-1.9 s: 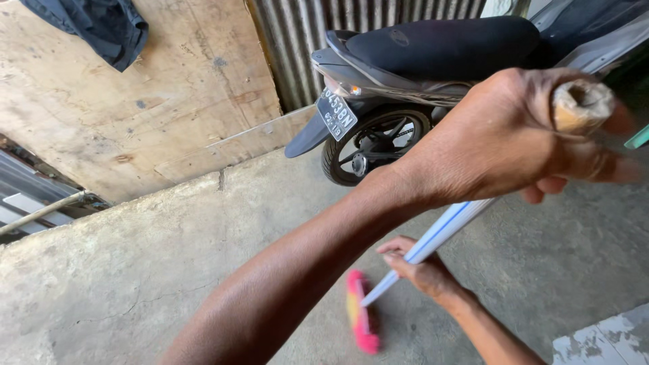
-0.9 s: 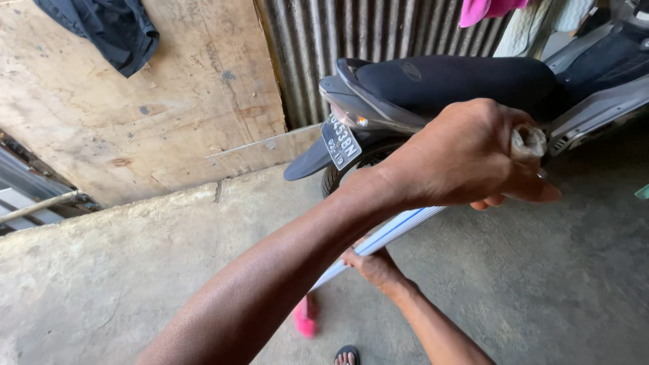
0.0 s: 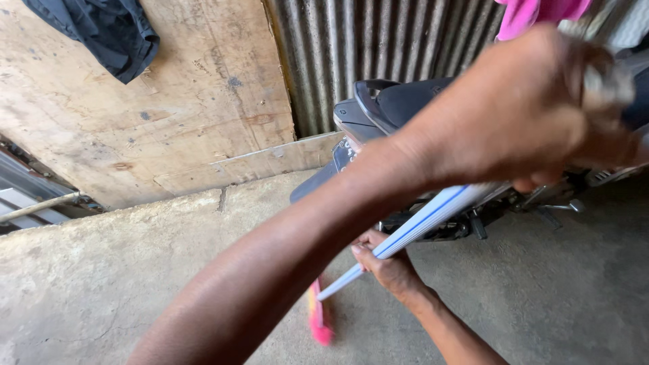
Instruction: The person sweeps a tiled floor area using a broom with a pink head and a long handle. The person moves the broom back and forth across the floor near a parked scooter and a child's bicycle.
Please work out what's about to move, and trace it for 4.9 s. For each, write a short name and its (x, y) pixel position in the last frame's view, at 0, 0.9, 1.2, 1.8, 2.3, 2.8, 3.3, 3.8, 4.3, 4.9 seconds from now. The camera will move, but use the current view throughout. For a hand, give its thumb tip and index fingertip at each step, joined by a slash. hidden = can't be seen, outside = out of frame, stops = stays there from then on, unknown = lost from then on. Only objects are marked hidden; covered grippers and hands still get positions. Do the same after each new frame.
pink-headed broom with blue-striped handle: (387, 247) (568, 221) (519, 251) (605, 242) (575, 233) outside outside outside outside outside
left hand: (632, 147)/(613, 118) outside outside outside outside outside outside unknown
right hand: (361, 254)/(358, 255) (510, 227)/(500, 221) (453, 257)/(443, 259) (554, 251)/(545, 246) (480, 244)/(470, 242) (620, 240)/(613, 232) (626, 284)/(613, 270) outside outside outside

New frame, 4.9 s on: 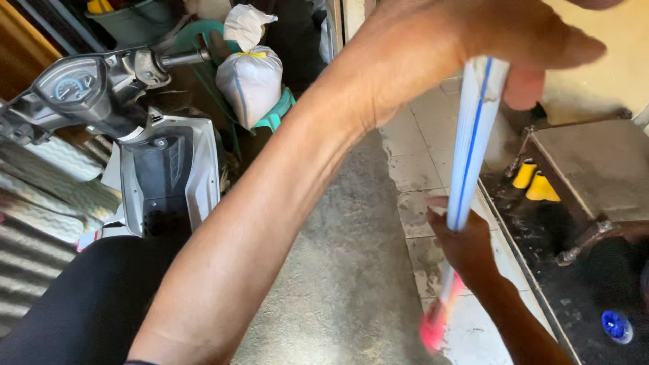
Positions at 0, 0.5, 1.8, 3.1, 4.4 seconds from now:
pink-headed broom with blue-striped handle: (457, 219) (491, 259) (521, 166) (522, 164) outside
left hand: (547, 64)/(564, 35) (555, 168)/(552, 151) (613, 147)/(603, 132) (625, 4)/(612, 2) outside
right hand: (431, 218)/(430, 208) (461, 264)/(452, 257) (470, 163)/(469, 157) (485, 186)/(482, 177) outside

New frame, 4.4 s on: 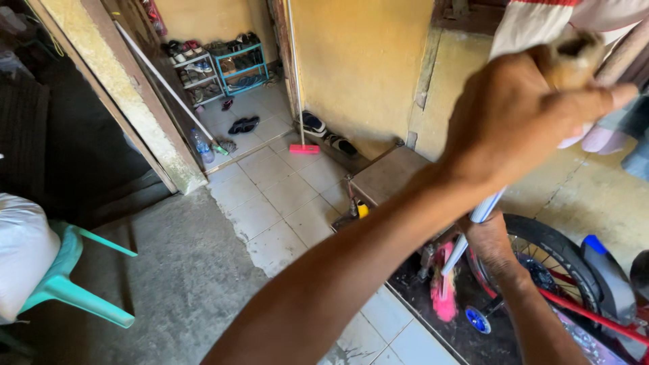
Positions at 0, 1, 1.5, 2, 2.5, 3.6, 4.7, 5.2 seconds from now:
pink-headed broom with blue-striped handle: (483, 211) (485, 195) (504, 204) (494, 235) (508, 193) (492, 205) (349, 196) (283, 211)
left hand: (624, 90)/(579, 113) (553, 118)/(544, 125) (647, 104)/(616, 127) outside/(642, 108) outside/(625, 97) (631, 41)/(611, 54) (332, 80)/(332, 82) (340, 109)/(335, 108)
right hand: (452, 210)/(453, 200) (454, 189)/(457, 179) (475, 201)/(475, 197) (451, 241)/(450, 232) (482, 192)/(482, 182) (459, 208)/(464, 199) (347, 201)/(343, 199) (276, 227)/(275, 224)

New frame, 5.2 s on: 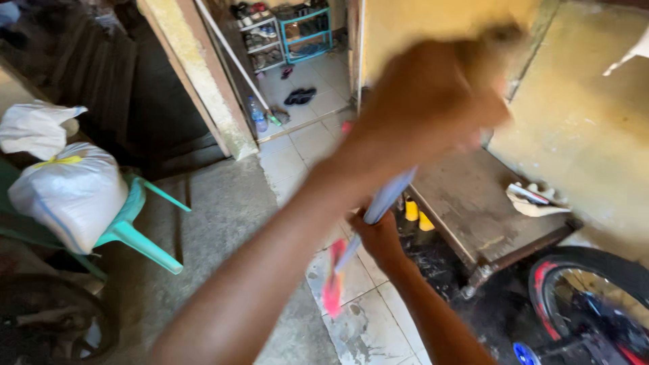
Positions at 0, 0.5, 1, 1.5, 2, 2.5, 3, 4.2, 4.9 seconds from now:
pink-headed broom with blue-striped handle: (375, 212) (412, 295) (284, 246) (304, 259) (246, 274) outside outside (80, 343) outside
left hand: (505, 110)/(491, 107) (421, 197)/(431, 186) (287, 181)/(304, 157) (278, 183)/(285, 170) (216, 247)/(215, 230) unknown
right hand: (353, 220)/(353, 216) (406, 291)/(406, 285) (288, 245)/(286, 240) (307, 257)/(305, 254) (249, 281)/(243, 274) outside outside (121, 340)/(123, 346) outside

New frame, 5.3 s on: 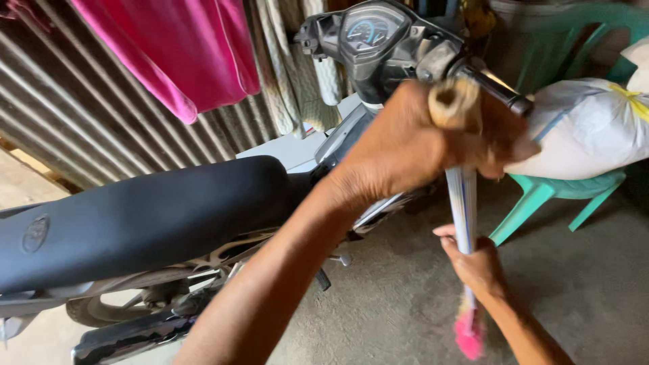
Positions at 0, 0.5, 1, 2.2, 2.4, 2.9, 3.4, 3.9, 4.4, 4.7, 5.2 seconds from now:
pink-headed broom with blue-striped handle: (465, 243) (544, 245) outside outside outside outside outside outside outside outside outside
left hand: (524, 166)/(514, 143) outside outside unknown
right hand: (447, 240)/(441, 234) (492, 247)/(485, 244) outside outside outside outside outside outside outside outside outside

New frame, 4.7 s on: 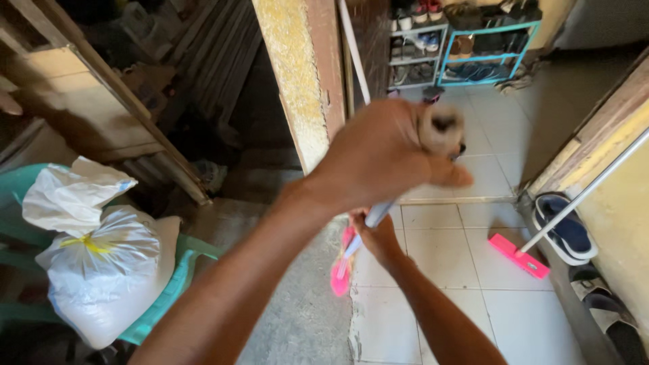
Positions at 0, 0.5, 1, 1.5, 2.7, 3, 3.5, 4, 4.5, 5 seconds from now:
pink-headed broom with blue-striped handle: (375, 218) (472, 237) (376, 184) (384, 200) (158, 289) (160, 353) (205, 203) (224, 239) (218, 173) (241, 183)
left hand: (473, 181)/(442, 168) (460, 178)/(451, 163) (457, 93)/(441, 83) (370, 154)/(360, 151) outside (108, 190)/(113, 205) (168, 176)/(155, 168) (145, 113)/(149, 136) (81, 44)/(95, 61) (186, 80)/(183, 72)
right hand: (353, 217)/(351, 214) (458, 248)/(455, 241) (345, 196)/(344, 189) (375, 213)/(370, 207) (189, 279)/(181, 274) outside (213, 217)/(205, 215) (246, 280)/(242, 286) (230, 204)/(224, 205) (247, 203)/(242, 200)

